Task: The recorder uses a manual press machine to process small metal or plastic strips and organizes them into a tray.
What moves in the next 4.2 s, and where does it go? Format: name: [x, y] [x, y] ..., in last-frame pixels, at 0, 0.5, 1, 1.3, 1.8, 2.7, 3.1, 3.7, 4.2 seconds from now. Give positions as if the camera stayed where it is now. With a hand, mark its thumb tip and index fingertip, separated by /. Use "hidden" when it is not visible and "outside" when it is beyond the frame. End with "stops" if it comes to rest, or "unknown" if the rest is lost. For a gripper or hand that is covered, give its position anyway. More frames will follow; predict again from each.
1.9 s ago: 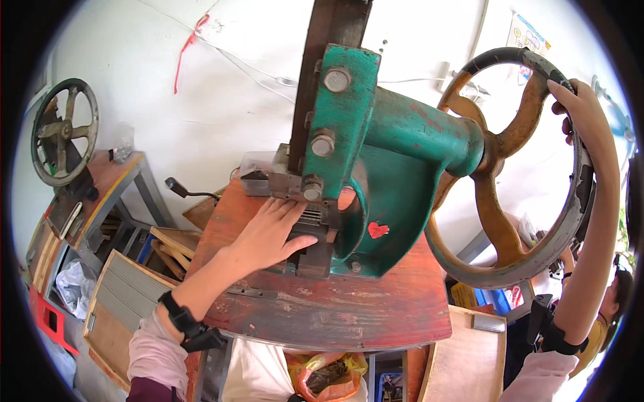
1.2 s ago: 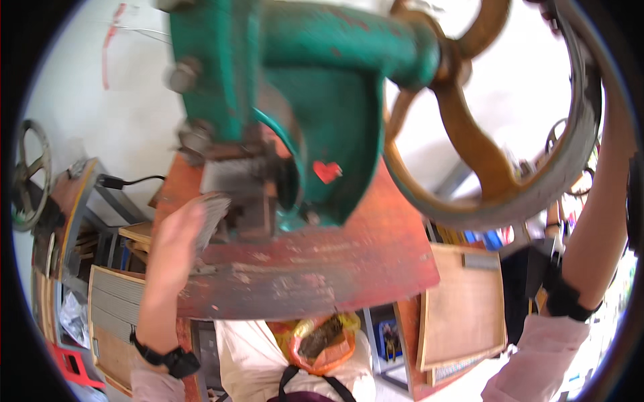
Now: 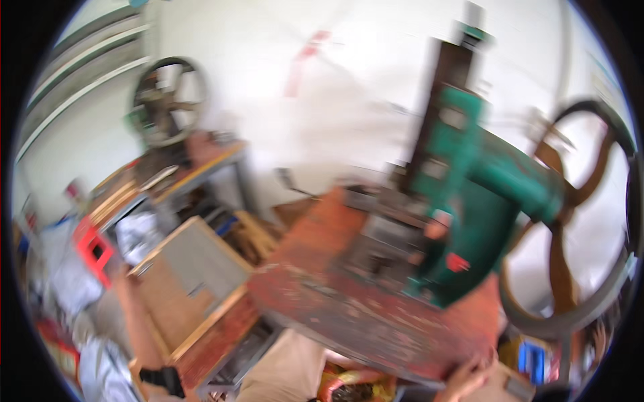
stack of grey metal strips: hidden [192, 286] [192, 286] [192, 286] [192, 286] [193, 283] [197, 283] [198, 287] [214, 308]
left hand: [123, 265]/[124, 262] [166, 233]/[154, 217] [153, 225]/[154, 223] [154, 232]/[146, 220] [180, 253]/[180, 247] [198, 298]/[193, 285] [201, 297]/[193, 282] [192, 295]/[187, 283] [205, 307]/[207, 292]
right hand: [479, 353]/[494, 351] [475, 345]/[497, 342] [465, 347]/[485, 338] [482, 354]/[501, 349] [477, 345]/[494, 341] [483, 348]/[489, 347] [484, 357]/[488, 351] [469, 353]/[472, 349] [468, 351]/[470, 347]

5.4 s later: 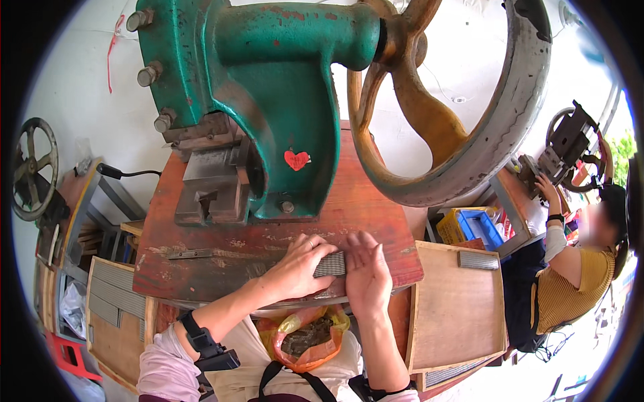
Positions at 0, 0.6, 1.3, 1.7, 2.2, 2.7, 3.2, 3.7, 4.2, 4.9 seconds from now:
stack of grey metal strips: [330, 264] [326, 265] [230, 219] [223, 160] [234, 158] [225, 157] stops
flat dark metal bar: [191, 254] [191, 254] [191, 254] [192, 254] [193, 253] [181, 185] [218, 174] stops
left hand: [328, 280]/[334, 250] [318, 284]/[321, 240] [224, 241]/[192, 177] [210, 174]/[178, 120] [199, 264]/[193, 242] [182, 197]/[177, 186] [210, 176]/[202, 159] stops
right hand: [377, 247]/[360, 232] [336, 280]/[341, 242] [247, 237]/[266, 176] [228, 171]/[253, 134] [240, 164]/[263, 133] [236, 160]/[260, 122] [319, 260]/[333, 231] [327, 260]/[327, 250] stops

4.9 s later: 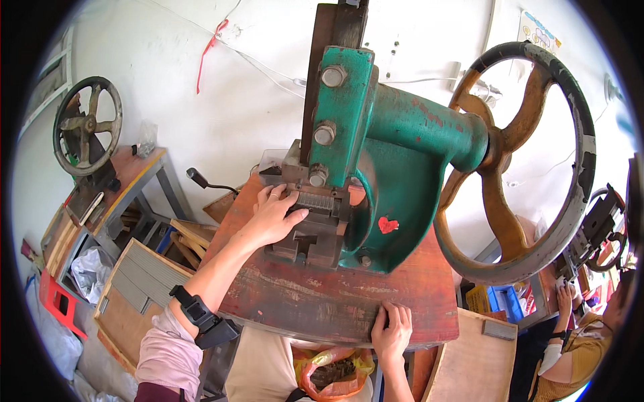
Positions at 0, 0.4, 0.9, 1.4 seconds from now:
left hand: [304, 215]/[296, 196] [308, 214]/[297, 193] [305, 211]/[293, 191] [268, 192]/[265, 177]
right hand: [384, 310]/[385, 304] [383, 306]/[383, 301] [380, 308]/[380, 301] [360, 303]/[369, 292]

